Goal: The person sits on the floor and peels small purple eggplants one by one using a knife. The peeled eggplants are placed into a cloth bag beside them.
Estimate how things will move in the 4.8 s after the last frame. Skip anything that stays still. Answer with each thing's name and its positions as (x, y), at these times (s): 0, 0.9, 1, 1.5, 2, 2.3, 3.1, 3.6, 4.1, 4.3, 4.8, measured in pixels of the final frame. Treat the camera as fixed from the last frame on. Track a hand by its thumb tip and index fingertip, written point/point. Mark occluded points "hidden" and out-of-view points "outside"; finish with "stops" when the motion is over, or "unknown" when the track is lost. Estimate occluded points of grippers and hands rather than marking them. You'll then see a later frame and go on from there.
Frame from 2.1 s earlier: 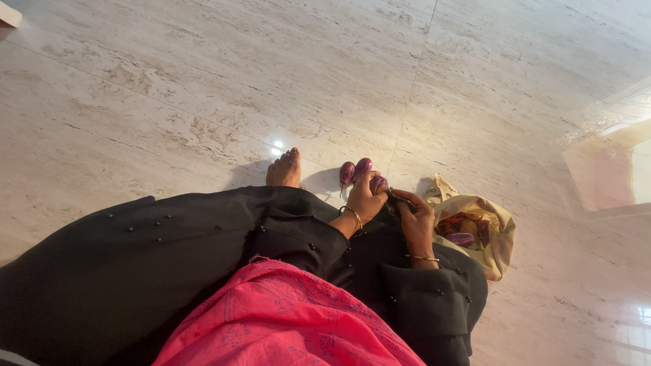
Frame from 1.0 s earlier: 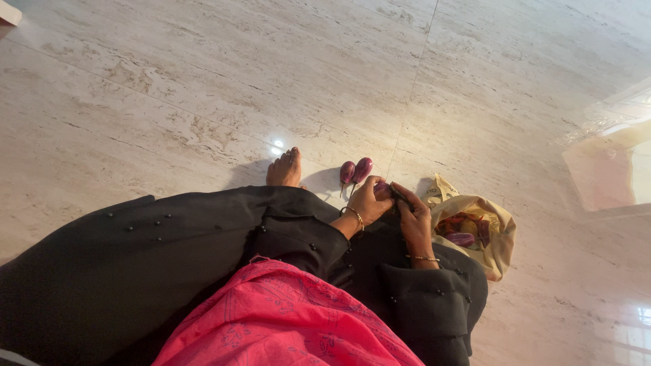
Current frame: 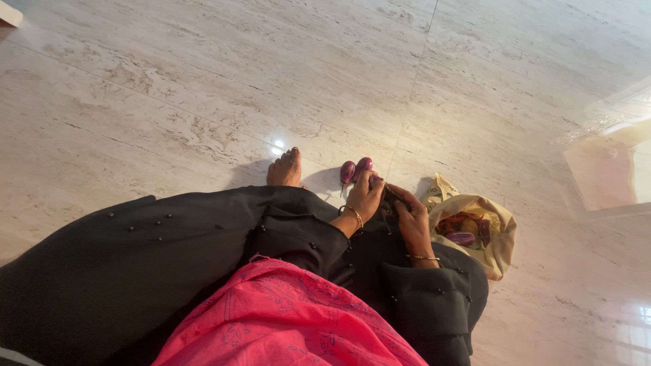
small purple eggplant: (373, 182) (380, 188) (378, 186) (382, 189) (379, 186) (383, 191) (375, 183) (379, 187) (380, 190) (388, 196) (376, 184)
left hand: (382, 181)/(376, 176) (388, 189)/(384, 185) (389, 187)/(384, 183) (394, 197)/(385, 183) (386, 195)/(384, 180) (391, 199)/(386, 184) (387, 183)/(374, 176) (390, 184)/(381, 182) (385, 182)/(379, 178) (386, 183)/(384, 183) (390, 185)/(376, 177)

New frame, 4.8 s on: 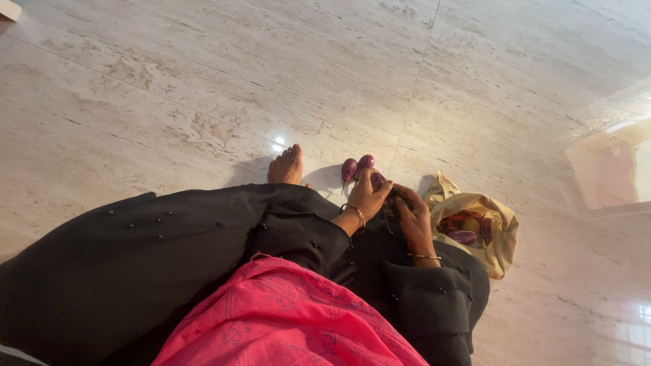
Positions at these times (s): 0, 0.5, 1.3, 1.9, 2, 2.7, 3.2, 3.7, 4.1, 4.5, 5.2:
small purple eggplant: (377, 181) (380, 183) (381, 183) (379, 182) (381, 184) (379, 184) (387, 190) (384, 190) (386, 194) (378, 186) (385, 192)
left hand: (391, 182)/(377, 174) (394, 186)/(383, 178) (395, 186)/(381, 174) (394, 184)/(381, 174) (395, 187)/(385, 180) (394, 186)/(381, 174) (400, 198)/(384, 182) (396, 200)/(382, 178) (397, 205)/(386, 185) (388, 191)/(378, 173) (395, 201)/(386, 182)

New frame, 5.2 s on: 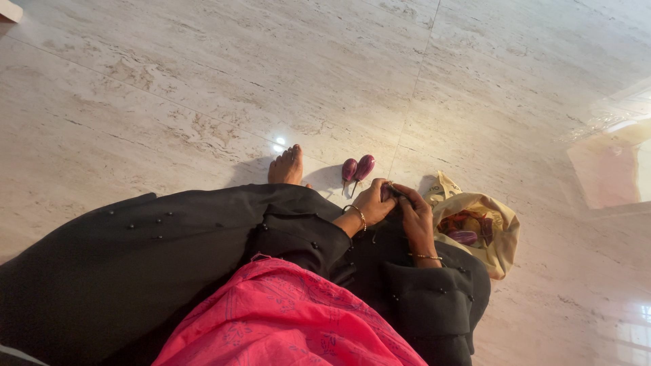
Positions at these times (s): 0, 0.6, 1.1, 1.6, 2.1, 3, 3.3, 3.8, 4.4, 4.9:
left hand: (396, 200)/(386, 181) (392, 186)/(384, 184) (397, 188)/(376, 177) (402, 199)/(387, 188) (398, 191)/(386, 183) (392, 185)/(381, 174) (393, 191)/(386, 182) (397, 197)/(387, 180) (393, 195)/(386, 172) (391, 187)/(379, 171)

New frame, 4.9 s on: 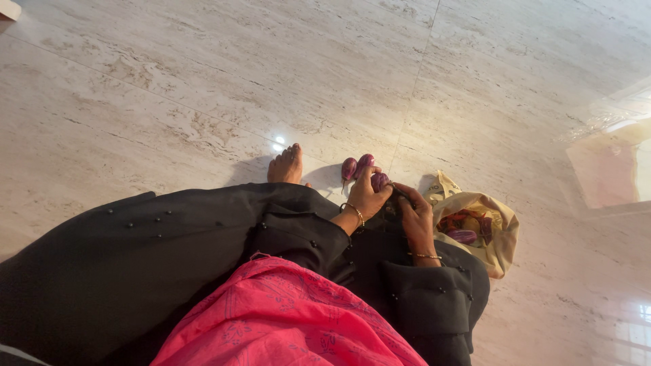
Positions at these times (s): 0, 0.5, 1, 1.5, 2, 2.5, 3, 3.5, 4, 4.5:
small purple eggplant: (379, 182) (383, 188) (387, 191) (387, 189) (382, 186) (380, 183) (387, 189) (372, 172) (344, 155) (348, 150)
left hand: (391, 187)/(378, 170) (395, 192)/(385, 178) (397, 202)/(388, 179) (396, 198)/(389, 182) (393, 196)/(380, 173) (391, 183)/(378, 171) (400, 195)/(385, 178) (384, 180)/(370, 163) (354, 161)/(339, 147) (351, 161)/(348, 142)

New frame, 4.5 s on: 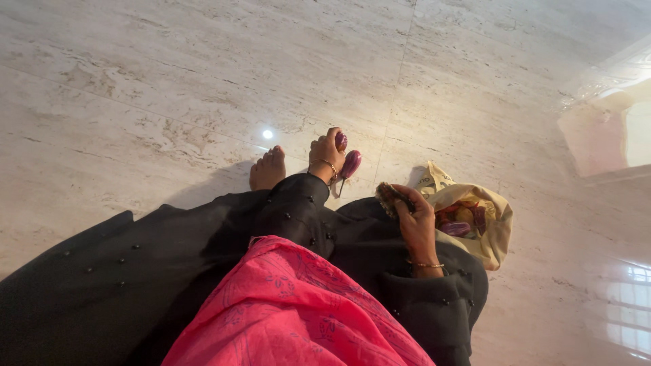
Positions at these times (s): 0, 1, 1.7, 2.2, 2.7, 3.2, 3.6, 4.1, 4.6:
small purple eggplant: (340, 140) (338, 135) (351, 119) stops
dark scrub pad: (389, 198) (392, 214) (450, 212) (479, 213) (490, 208) (501, 203) (509, 200) (515, 202) (521, 204)
yellow cloth bag: (468, 217) (468, 217) (468, 217) (473, 202) (488, 196) (451, 182) (441, 180) (457, 176) (452, 181)
left hand: (342, 150)/(339, 130) (344, 163)/(346, 137) (392, 174)/(388, 140) (416, 222)/(415, 201) (411, 222)/(410, 203) (398, 229)/(400, 211) (303, 159)/(292, 130) (304, 165)/(292, 131) (304, 170)/(293, 131)
right hand: (397, 199)/(393, 187) (399, 216)/(394, 204) (462, 208)/(447, 197) (500, 191)/(484, 189) (470, 168)/(489, 160) (394, 197)/(401, 186) (482, 187)/(505, 197) (501, 185)/(509, 176) (507, 193)/(530, 194)

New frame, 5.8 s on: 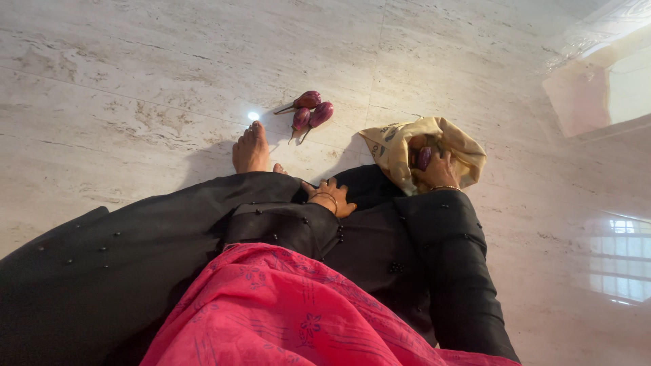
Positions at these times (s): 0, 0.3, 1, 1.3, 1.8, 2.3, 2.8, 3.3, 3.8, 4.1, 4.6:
dark scrub pad: hidden hidden (443, 163) (381, 174) (382, 161) (375, 160) (367, 162) (374, 160) (369, 166) (365, 168) (378, 158)
small pale pink onion: hidden hidden (432, 155) (368, 162) (361, 159) (353, 150) (349, 145) (352, 155) (351, 147) (348, 149) (358, 159)
left hand: (265, 144)/(253, 120) (265, 143)/(253, 120) (378, 173)/(374, 163) (376, 160)/(371, 149) (362, 153)/(363, 151) (363, 150)/(358, 143) (353, 138)/(350, 139) (359, 147)/(355, 157) (354, 138)/(354, 148) (356, 145)/(349, 143) (360, 151)/(363, 155)
right hand: (411, 172)/(432, 145) (430, 172)/(443, 163) (422, 159)/(436, 146) (364, 176)/(375, 150) (380, 166)/(388, 144) (367, 160)/(370, 148) (362, 165)/(365, 155) (369, 158)/(372, 150) (360, 167)/(363, 157) (357, 169)/(358, 159) (375, 157)/(379, 149)

